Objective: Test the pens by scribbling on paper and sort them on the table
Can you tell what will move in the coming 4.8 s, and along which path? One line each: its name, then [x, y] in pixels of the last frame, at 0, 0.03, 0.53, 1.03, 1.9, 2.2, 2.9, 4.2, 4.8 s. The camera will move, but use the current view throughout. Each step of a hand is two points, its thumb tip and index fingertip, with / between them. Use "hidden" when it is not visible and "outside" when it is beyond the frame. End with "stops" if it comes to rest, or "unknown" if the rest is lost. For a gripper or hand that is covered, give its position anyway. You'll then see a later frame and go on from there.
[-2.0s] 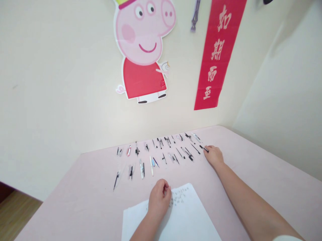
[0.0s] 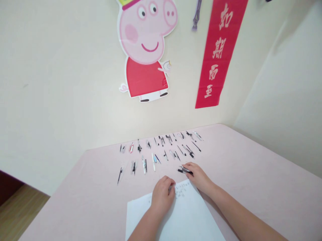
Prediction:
clear pen with black grip: [186, 171] [186, 171] [185, 171] [184, 171] [188, 173] [171, 175] [165, 185] [161, 173] [164, 176]
thin pen refill: hidden hidden hidden hidden hidden hidden hidden [186, 169] [185, 158]
left hand: [171, 188]/[176, 187] [171, 188]/[176, 187] [172, 187]/[176, 186] [172, 187]/[175, 186] [168, 179]/[170, 178] unknown
right hand: [189, 174]/[180, 167] [189, 174]/[180, 167] [186, 171]/[178, 166] [190, 168]/[185, 166] [192, 174]/[191, 176] [180, 178]/[178, 180] [171, 182]/[170, 184] [192, 170]/[190, 171] [182, 163]/[183, 163]

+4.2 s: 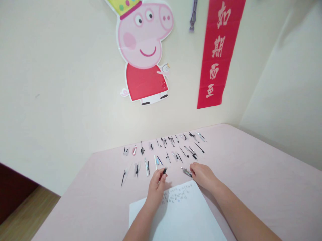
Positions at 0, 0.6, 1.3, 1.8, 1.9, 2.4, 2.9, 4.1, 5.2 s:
clear pen with black grip: [162, 175] [166, 178] [166, 178] [165, 178] [166, 178] [166, 177] [165, 176] [166, 176] [169, 178]
thin pen refill: [188, 171] [187, 160] [189, 162] [186, 165] [183, 167] [174, 173] hidden hidden hidden
left hand: [166, 174]/[167, 171] [169, 180]/[172, 175] [167, 179]/[171, 174] [166, 179]/[170, 174] [167, 179]/[170, 174] [167, 179]/[171, 174] [164, 178]/[168, 172] [165, 178]/[169, 173] [168, 181]/[171, 176]
right hand: [195, 172]/[193, 174] [184, 165]/[185, 165] [186, 164]/[186, 164] [183, 167]/[182, 167] [180, 170]/[179, 171] [176, 175]/[172, 173] [192, 167]/[187, 167] [179, 173]/[177, 173] [177, 178]/[175, 178]

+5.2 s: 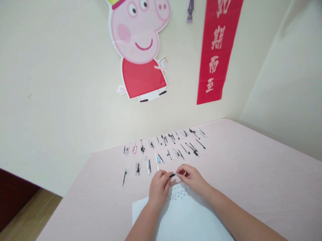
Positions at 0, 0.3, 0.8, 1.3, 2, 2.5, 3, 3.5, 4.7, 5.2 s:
clear pen with black grip: [171, 176] [171, 176] [171, 176] [172, 176] [171, 177] [171, 177] [172, 177] [173, 177] [177, 178] [187, 164]
left hand: [170, 178]/[173, 173] [169, 179]/[173, 173] [170, 178]/[173, 175] [170, 178]/[173, 175] [171, 178]/[174, 175] [171, 179]/[174, 175] [171, 178]/[174, 176] [171, 179]/[174, 176] [173, 180]/[175, 174] [168, 189]/[167, 187]
right hand: [179, 175]/[177, 175] [178, 175]/[177, 175] [178, 175]/[177, 176] [178, 173]/[179, 178] [177, 175]/[177, 177] [178, 176]/[178, 178] [178, 175]/[178, 178] [178, 176]/[179, 179] [179, 177]/[180, 179] [185, 165]/[183, 165]

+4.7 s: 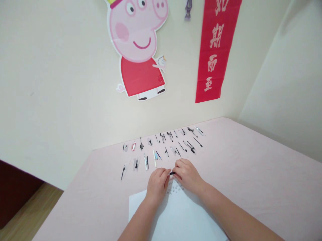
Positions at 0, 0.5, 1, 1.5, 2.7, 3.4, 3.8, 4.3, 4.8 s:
clear pen with black grip: [172, 173] [183, 161] [191, 159] [185, 179] [181, 179] [179, 180] [172, 175] [173, 178] [168, 175]
white paper sheet with scribbles: [179, 211] [179, 211] [180, 217] [179, 216] [176, 211] [175, 214] [170, 216] [169, 219] [169, 223]
left hand: [168, 175]/[171, 170] [163, 184]/[163, 181] [164, 189]/[163, 189] [162, 186]/[164, 187] [163, 186]/[168, 181] [166, 194]/[168, 187] [156, 199]/[160, 187] [148, 200]/[151, 194] [146, 202]/[151, 196]
right hand: [174, 173]/[175, 175] [180, 162]/[179, 162] [181, 164]/[180, 163] [177, 173]/[172, 172] [174, 173]/[171, 173] [172, 173]/[168, 170] [160, 175]/[159, 184] [161, 185]/[161, 188] [160, 186]/[160, 188]

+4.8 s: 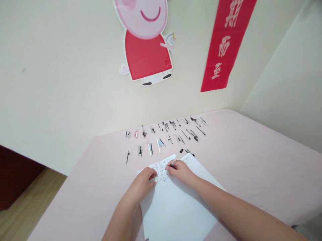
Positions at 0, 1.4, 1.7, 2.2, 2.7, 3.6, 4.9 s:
clear pen with black grip: [174, 159] [169, 174] [169, 174] [169, 174] [169, 174] [170, 172] [197, 153]
white paper sheet with scribbles: [175, 200] [174, 204] [174, 204] [174, 204] [174, 204] [174, 204] [175, 194]
left hand: [152, 183]/[157, 178] [154, 185]/[151, 182] [155, 185]/[151, 182] [155, 185]/[151, 182] [154, 185]/[151, 183] [155, 185]/[151, 183] [152, 178]/[152, 178]
right hand: [166, 168]/[166, 171] [164, 183]/[161, 185] [164, 183]/[161, 185] [164, 182]/[161, 184] [165, 183]/[162, 185] [165, 181]/[163, 183] [192, 145]/[188, 145]

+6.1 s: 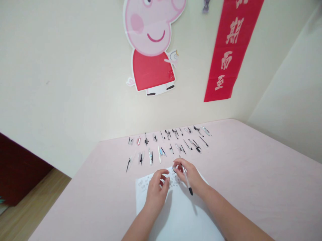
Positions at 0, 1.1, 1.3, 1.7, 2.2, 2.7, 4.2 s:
clear pen with black grip: [186, 177] [190, 175] [189, 176] [187, 175] [183, 174] [179, 170] [162, 175]
black pen cap: [175, 168] [163, 176] [163, 176] [162, 175] [163, 176] [163, 176] [165, 173]
right hand: [176, 169]/[173, 163] [176, 169]/[173, 168] [173, 172]/[176, 171] [173, 172]/[177, 172] [171, 175]/[174, 174] [176, 166]/[172, 171] [183, 160]/[181, 163]

